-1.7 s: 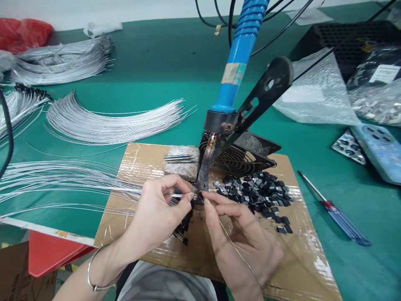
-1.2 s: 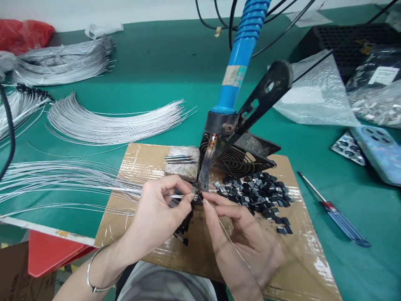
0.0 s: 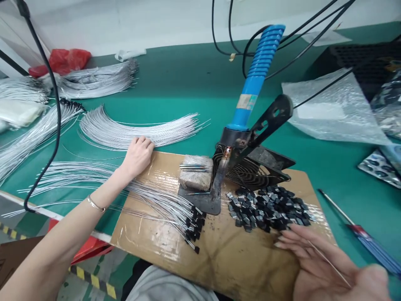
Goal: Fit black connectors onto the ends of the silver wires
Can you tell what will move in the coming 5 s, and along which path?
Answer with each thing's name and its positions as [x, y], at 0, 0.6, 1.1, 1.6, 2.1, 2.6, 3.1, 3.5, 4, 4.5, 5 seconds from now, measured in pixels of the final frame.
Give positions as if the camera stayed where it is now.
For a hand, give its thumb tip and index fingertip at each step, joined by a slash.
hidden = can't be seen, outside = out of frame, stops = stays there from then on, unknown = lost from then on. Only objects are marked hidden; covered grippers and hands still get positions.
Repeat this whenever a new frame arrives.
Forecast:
silver wire pair: hidden [122, 147] [134, 195] [134, 197] [132, 199] [137, 197] [132, 196] [132, 196] [132, 197] [130, 198] [129, 198]
thin solder wire: [329, 263] [328, 259] [237, 260] [238, 259] [236, 258] [247, 245] [244, 255] [243, 253] [245, 254] stops
left hand: [152, 150]/[156, 153] [140, 146]/[139, 151] [161, 213]/[155, 220] [167, 213]/[161, 222] [179, 224]/[178, 225] [201, 223]/[197, 231] [203, 219]/[198, 229] [204, 219]/[198, 229] [205, 224]/[198, 233] [207, 227]/[198, 234] [205, 224]/[198, 233]
right hand: [349, 255]/[300, 238] [353, 250]/[312, 255] [208, 240]/[207, 248] [203, 235]/[207, 252] [206, 236]/[208, 254] [258, 238]/[220, 229] [212, 227]/[204, 224] [210, 229]/[206, 226] [214, 229]/[210, 229] stops

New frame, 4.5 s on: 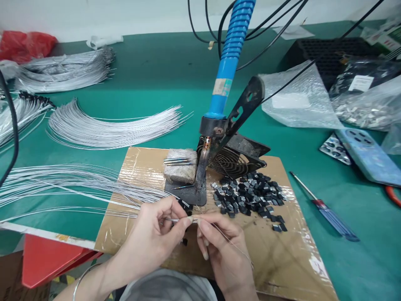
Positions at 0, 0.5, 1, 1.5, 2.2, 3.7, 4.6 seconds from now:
silver wire pair: [110, 201] [109, 201] [108, 209] [107, 209] [108, 210] [110, 207] [109, 204]
left hand: [192, 220]/[185, 228] [191, 218]/[185, 228] [190, 213]/[188, 226] [192, 211]/[187, 222] [190, 208]/[186, 219] [187, 214]/[184, 225] [188, 217]/[186, 230]
right hand: [200, 221]/[195, 222] [201, 221]/[196, 223] [201, 217]/[196, 220] [200, 218]/[196, 213] [202, 217]/[197, 210] [202, 219]/[196, 219] [202, 220]/[200, 225]

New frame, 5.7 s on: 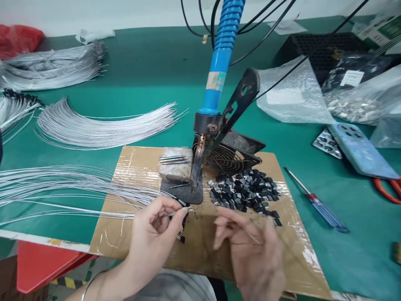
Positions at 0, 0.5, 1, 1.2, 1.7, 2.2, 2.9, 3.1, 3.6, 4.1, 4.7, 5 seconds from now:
silver wire pair: [101, 212] [101, 213] [99, 214] [100, 214] [103, 211] [105, 210] [105, 205] [106, 202] [107, 194] stops
small black connector: hidden [224, 212] [228, 214] [228, 217] [196, 215] [195, 217] [194, 208] [192, 203] [193, 192] stops
thin solder wire: [249, 236] [263, 248] [264, 248] [262, 246] [236, 240] [233, 242] [235, 244] [226, 239] [228, 227] stops
left hand: [183, 211]/[183, 214] [184, 210]/[185, 215] [182, 210]/[185, 216] [181, 209]/[183, 215] [186, 214]/[186, 221] [189, 214]/[189, 223] [187, 206]/[186, 214] [186, 203]/[184, 209] [187, 191]/[187, 196] stops
right hand: [261, 219]/[218, 215] [225, 215]/[227, 212] [229, 217]/[230, 216] [226, 219]/[226, 214] [201, 211]/[197, 210] [198, 214]/[192, 210] [226, 216]/[219, 229] [212, 215]/[211, 228] [210, 204]/[213, 218] [208, 203]/[212, 217] stops

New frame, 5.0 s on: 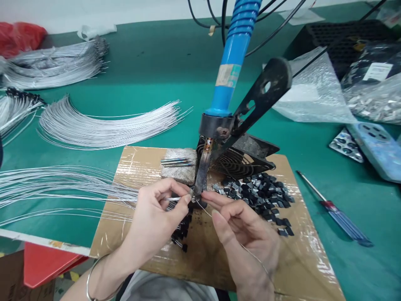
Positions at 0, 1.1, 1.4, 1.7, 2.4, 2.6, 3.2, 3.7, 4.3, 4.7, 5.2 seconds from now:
thin solder wire: [236, 240] [235, 241] [235, 242] [235, 243] [235, 244] [234, 245] [233, 246] [232, 247] stops
right hand: [212, 209]/[217, 224] [209, 210]/[214, 225] [209, 211]/[213, 226] [209, 209]/[213, 224] [208, 211]/[212, 225] [208, 211]/[212, 225] [206, 211]/[211, 225] [206, 212]/[210, 225] [205, 212]/[209, 225] stops

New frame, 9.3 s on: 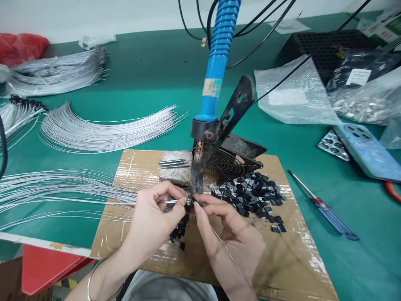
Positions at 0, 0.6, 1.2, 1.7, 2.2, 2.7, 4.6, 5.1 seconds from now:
silver wire pair: [105, 202] [105, 202] [103, 214] [105, 219] [104, 219] [99, 215] hidden hidden
small black connector: [192, 201] [192, 201] [191, 216] [191, 226] [190, 227] [184, 217] hidden hidden
thin solder wire: [224, 246] [225, 245] [227, 252] [224, 258] [223, 259] [267, 248] hidden [294, 261]
bundle of silver wires with black connectors: [83, 183] [83, 183] [83, 183] [83, 183] [83, 183] [83, 183] [99, 205] [99, 205]
screwdriver with blue and red handle: [321, 206] [321, 206] [321, 206] [321, 206] [321, 206] [321, 206] hidden [237, 218]
left hand: [186, 201]/[184, 206] [188, 201]/[185, 206] [180, 214]/[178, 222] [178, 224]/[174, 234] [177, 225]/[174, 234] [165, 219]/[169, 216] [151, 217]/[148, 207] [151, 217]/[150, 207]
right hand: [198, 210]/[200, 217] [199, 209]/[201, 217] [201, 215]/[195, 223] [194, 222]/[193, 242] [194, 222]/[192, 243] [286, 234]/[238, 226] unknown

